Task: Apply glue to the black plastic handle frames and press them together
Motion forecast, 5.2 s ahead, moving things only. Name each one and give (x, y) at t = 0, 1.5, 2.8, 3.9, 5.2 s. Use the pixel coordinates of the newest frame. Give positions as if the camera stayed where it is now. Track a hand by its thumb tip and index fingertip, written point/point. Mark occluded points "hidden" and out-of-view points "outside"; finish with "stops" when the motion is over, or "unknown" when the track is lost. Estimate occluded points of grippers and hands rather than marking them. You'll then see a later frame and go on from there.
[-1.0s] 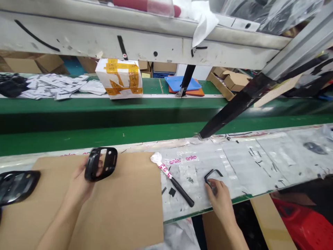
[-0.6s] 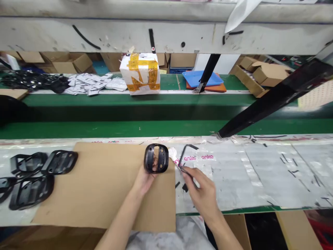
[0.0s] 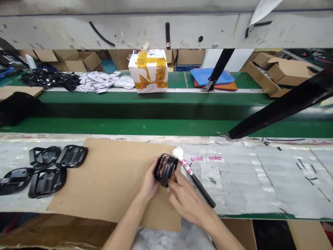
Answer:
black oval plastic base frame: (168, 170) (183, 181) (177, 176) (169, 156) (160, 157)
black U-shaped plastic handle: (160, 165) (169, 179) (163, 172) (160, 156) (150, 160)
hammer with white-wrapped head: (193, 177) (193, 177) (193, 177) (195, 182) (185, 174)
left hand: (159, 158)/(164, 162) (169, 171)/(171, 174) (168, 179)/(169, 181) (158, 158)/(154, 143) (159, 164)/(171, 155)
right hand: (172, 188)/(163, 184) (174, 190)/(178, 160) (170, 187)/(174, 156) (187, 182)/(185, 185) (170, 181)/(176, 169)

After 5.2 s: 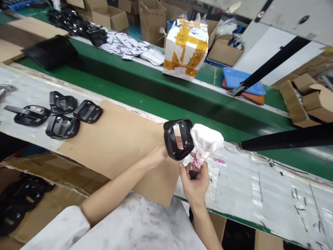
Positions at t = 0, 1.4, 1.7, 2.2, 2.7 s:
black oval plastic base frame: (180, 139) (186, 146) (186, 146) (186, 146) (188, 152)
black U-shaped plastic handle: (170, 139) (178, 141) (178, 141) (179, 141) (184, 135)
hammer with white-wrapped head: (196, 163) (188, 175) (185, 174) (183, 172) (202, 162)
left hand: (182, 144)/(189, 142) (175, 142)/(179, 130) (175, 142)/(179, 130) (174, 142)/(178, 130) (182, 142)/(182, 141)
right hand: (181, 164)/(189, 156) (187, 172)/(182, 174) (186, 172)/(183, 172) (186, 170)/(183, 177) (185, 165)/(192, 162)

